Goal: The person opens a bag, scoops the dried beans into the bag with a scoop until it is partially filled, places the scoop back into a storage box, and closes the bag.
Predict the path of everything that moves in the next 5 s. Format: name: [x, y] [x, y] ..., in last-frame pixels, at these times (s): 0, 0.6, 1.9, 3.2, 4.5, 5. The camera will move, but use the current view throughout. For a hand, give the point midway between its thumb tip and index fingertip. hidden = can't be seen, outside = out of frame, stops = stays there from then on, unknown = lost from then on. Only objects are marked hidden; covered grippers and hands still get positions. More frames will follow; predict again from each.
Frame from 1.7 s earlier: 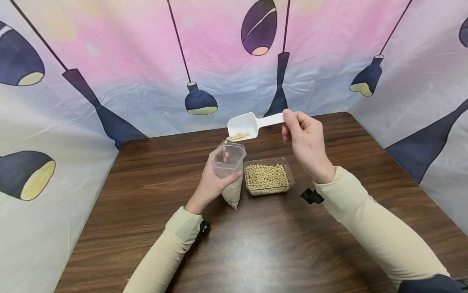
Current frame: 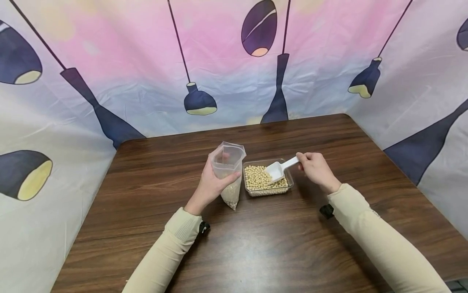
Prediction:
white plastic scoop: [280, 168] [275, 172] [283, 144] [256, 132] stops
right hand: [293, 159] [287, 166] [303, 143] [284, 131] stops

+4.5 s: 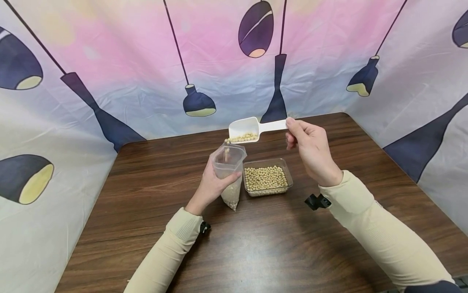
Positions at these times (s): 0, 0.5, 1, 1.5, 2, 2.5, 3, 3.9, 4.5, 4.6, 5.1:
white plastic scoop: [254, 129] [256, 130] [281, 155] [284, 171] [283, 174] [277, 178] [275, 178] [280, 167] [282, 151] [280, 149] [265, 133]
right hand: [283, 128] [281, 128] [283, 145] [285, 158] [296, 164] [291, 175] [290, 175] [299, 168] [302, 151] [302, 147] [291, 131]

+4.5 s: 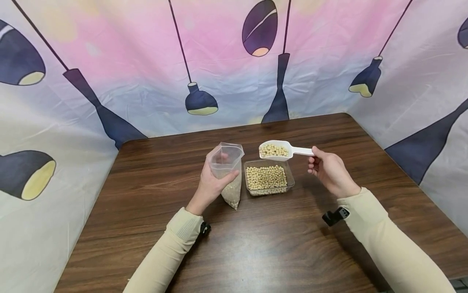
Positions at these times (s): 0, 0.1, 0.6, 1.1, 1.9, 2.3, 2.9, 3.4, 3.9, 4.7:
white plastic scoop: [284, 151] [283, 148] [268, 132] [260, 129] [261, 125] [261, 123] [261, 123] [261, 123] [261, 127] [283, 165]
right hand: [304, 150] [304, 147] [294, 130] [287, 124] [288, 117] [289, 115] [289, 114] [290, 113] [286, 116] [287, 152]

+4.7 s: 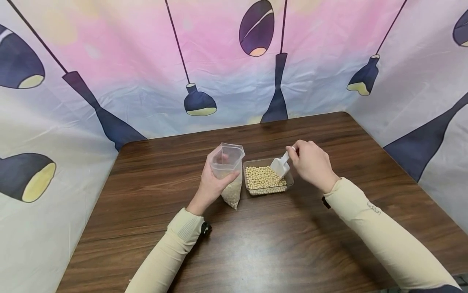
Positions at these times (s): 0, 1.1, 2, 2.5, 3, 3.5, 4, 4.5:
white plastic scoop: [282, 164] [273, 172] [274, 171] [280, 154] [275, 130] [261, 126] [255, 131] [256, 129]
right hand: [285, 151] [286, 167] [291, 169] [298, 157] [296, 135] [287, 127] stops

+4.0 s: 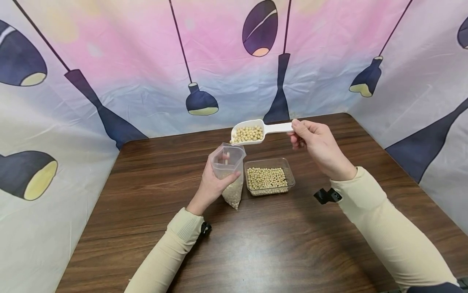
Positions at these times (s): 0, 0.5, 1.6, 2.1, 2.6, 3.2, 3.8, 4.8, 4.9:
white plastic scoop: [257, 131] [259, 130] [257, 131] [277, 156] [287, 169] [280, 173] [273, 176] [280, 150] [279, 144]
right hand: [285, 129] [288, 127] [284, 129] [286, 147] [289, 157] [293, 164] [288, 175] [299, 155] [299, 148]

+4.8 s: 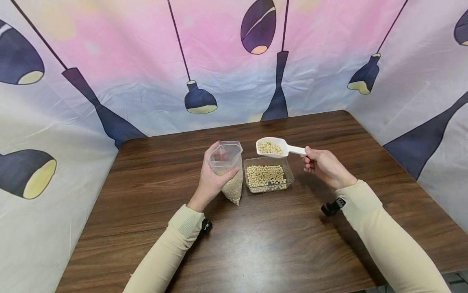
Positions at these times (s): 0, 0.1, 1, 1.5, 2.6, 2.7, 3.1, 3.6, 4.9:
white plastic scoop: [279, 147] [278, 142] [254, 130] [254, 131] [275, 147] [280, 158] [282, 161] [274, 165] [271, 165]
right hand: [298, 152] [298, 145] [280, 126] [278, 123] [279, 135] [281, 146] [283, 150] [286, 153] [290, 162]

